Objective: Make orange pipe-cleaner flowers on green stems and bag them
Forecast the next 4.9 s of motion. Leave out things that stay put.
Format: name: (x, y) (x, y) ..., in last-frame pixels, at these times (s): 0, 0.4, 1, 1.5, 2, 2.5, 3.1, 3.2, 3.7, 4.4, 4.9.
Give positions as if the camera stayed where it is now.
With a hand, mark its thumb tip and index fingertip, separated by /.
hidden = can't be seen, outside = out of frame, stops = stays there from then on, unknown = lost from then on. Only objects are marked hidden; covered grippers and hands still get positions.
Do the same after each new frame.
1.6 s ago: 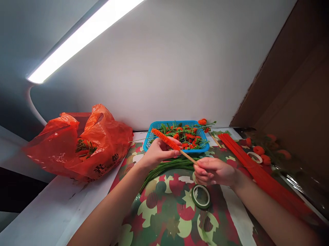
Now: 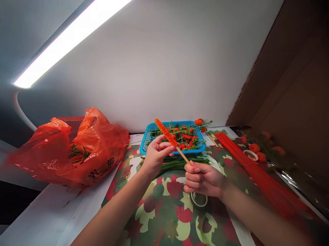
orange pipe-cleaner coil: (166, 133) (167, 132) (167, 132) (168, 133) (168, 131) (165, 132) (157, 129) (152, 126) (134, 120) (132, 124) (133, 124)
wooden stick: (181, 153) (181, 152) (180, 152) (180, 153) (180, 152) (180, 153) (178, 154) (177, 154) (174, 179) (172, 191) (172, 191)
left hand: (177, 147)/(171, 135) (177, 145)/(170, 136) (176, 145)/(170, 136) (176, 145)/(173, 138) (176, 145)/(170, 137) (177, 146)/(171, 138) (170, 139)/(169, 134) (166, 136)/(164, 130) (144, 129)/(144, 122) (149, 127)/(153, 130) (148, 126)/(151, 130)
right hand: (190, 162)/(199, 173) (187, 161)/(194, 172) (187, 162)/(193, 173) (187, 163)/(194, 174) (189, 163)/(198, 174) (187, 162)/(196, 174) (185, 163)/(193, 175) (185, 164)/(192, 177) (190, 178)/(197, 185) (156, 175)/(154, 175) (159, 154)/(160, 157)

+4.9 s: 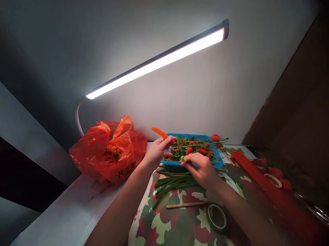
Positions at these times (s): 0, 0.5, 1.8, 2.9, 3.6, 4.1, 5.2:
orange pipe-cleaner coil: (161, 133) (174, 143) (174, 144) (179, 148) (180, 155) (192, 153) (197, 170)
green pipe-cleaner stem: (183, 159) (201, 152) (197, 156) (196, 158) (200, 157) (207, 155) (210, 170)
left hand: (174, 136)/(175, 140) (184, 144)/(182, 146) (182, 141)/(182, 144) (188, 146)/(188, 151) (191, 154)/(181, 142) (198, 156)/(197, 150) (198, 158)/(196, 157)
right hand: (182, 163)/(181, 166) (210, 153)/(211, 161) (202, 157)/(203, 166) (201, 163)/(203, 172) (208, 146)/(203, 148) (205, 152)/(203, 157) (212, 157)/(203, 155)

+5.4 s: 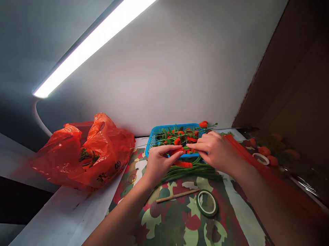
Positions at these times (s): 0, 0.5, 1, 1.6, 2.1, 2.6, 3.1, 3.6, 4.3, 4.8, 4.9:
orange pipe-cleaner coil: (182, 164) (176, 143) (182, 148) (182, 147) (179, 144) (182, 145) (175, 144) (172, 149) (178, 173) (182, 171) (182, 170)
green pipe-cleaner stem: (196, 161) (192, 153) (193, 156) (192, 150) (190, 150) (190, 151) (186, 147) (164, 141) (171, 184) (179, 179) (179, 179)
left hand: (183, 152)/(182, 149) (178, 145)/(177, 140) (179, 150)/(183, 146) (178, 149)/(183, 146) (179, 146)/(177, 143) (180, 148)/(180, 147) (170, 139)/(173, 141) (154, 132)/(154, 134) (186, 155)/(193, 179) (188, 157)/(186, 171) (189, 158)/(186, 172)
right hand: (196, 148)/(186, 147) (193, 142)/(193, 145) (192, 143)/(191, 148) (196, 141)/(188, 145) (193, 141)/(190, 142) (195, 143)/(187, 139) (190, 144)/(189, 147) (185, 159)/(187, 169) (185, 160)/(196, 173) (193, 148)/(203, 156) (194, 147)/(203, 154)

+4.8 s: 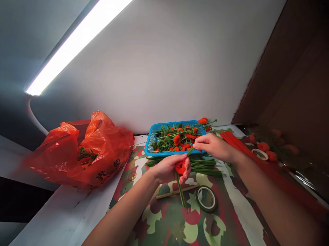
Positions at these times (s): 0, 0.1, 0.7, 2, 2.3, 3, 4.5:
orange pipe-cleaner coil: (181, 167) (181, 167) (184, 151) (186, 151) (184, 152) (180, 144) (188, 161)
green pipe-cleaner stem: (178, 176) (178, 176) (190, 142) (179, 138) (175, 138) (174, 132) (189, 139)
left hand: (187, 154)/(185, 168) (188, 155)/(186, 168) (186, 148)/(188, 150) (188, 149)/(184, 152) (181, 144)/(181, 148) (180, 144)/(181, 146) (189, 153)/(188, 162)
right hand: (193, 145)/(202, 152) (194, 144)/(202, 151) (202, 136)/(210, 144) (188, 148)/(185, 150) (188, 150)/(185, 150) (184, 152)/(188, 160) (183, 139)/(182, 147)

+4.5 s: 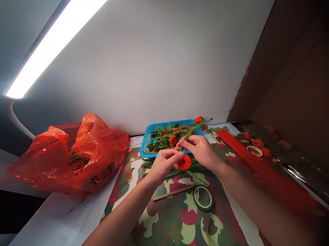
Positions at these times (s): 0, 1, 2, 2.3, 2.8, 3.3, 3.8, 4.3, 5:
orange pipe-cleaner coil: (184, 162) (188, 174) (193, 193) (196, 191) (198, 178) (198, 180) (195, 192) (195, 192) (195, 177)
green pipe-cleaner stem: (184, 139) (196, 162) (201, 175) (202, 172) (205, 167) (203, 164) (200, 171) (199, 165) (202, 163)
left hand: (185, 153)/(184, 162) (195, 176)/(187, 173) (196, 182)/(195, 191) (198, 181)/(195, 194) (201, 189)/(193, 176) (203, 203)/(201, 182) (197, 183)/(196, 198) (199, 185)/(196, 198) (203, 192)/(199, 197)
right hand: (178, 140)/(177, 147) (191, 173)/(191, 173) (194, 179)/(194, 184) (196, 175)/(196, 179) (202, 166)/(200, 168) (200, 166)/(198, 169) (194, 174)/(192, 177) (197, 167)/(198, 170) (201, 162)/(199, 164)

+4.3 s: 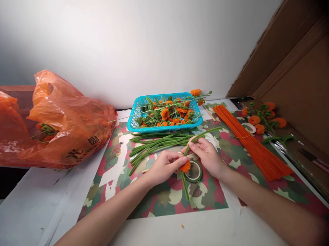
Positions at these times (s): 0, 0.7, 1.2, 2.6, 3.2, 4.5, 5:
orange pipe-cleaner coil: (185, 165) (185, 152) stops
green pipe-cleaner stem: (191, 141) (194, 138) (194, 141) (196, 135) (203, 142) (190, 133) (190, 132)
left hand: (189, 159)/(185, 170) (192, 165)/(188, 169) (184, 161)/(186, 166) (187, 165)/(182, 170) (178, 155)/(181, 158) (184, 155)/(184, 159) (183, 154)/(182, 159)
right hand: (189, 142)/(189, 145) (194, 138)/(191, 139) (186, 143)/(185, 144) (192, 136)/(193, 140) (200, 144)/(201, 145) (188, 147)/(190, 146) (189, 146)/(192, 145)

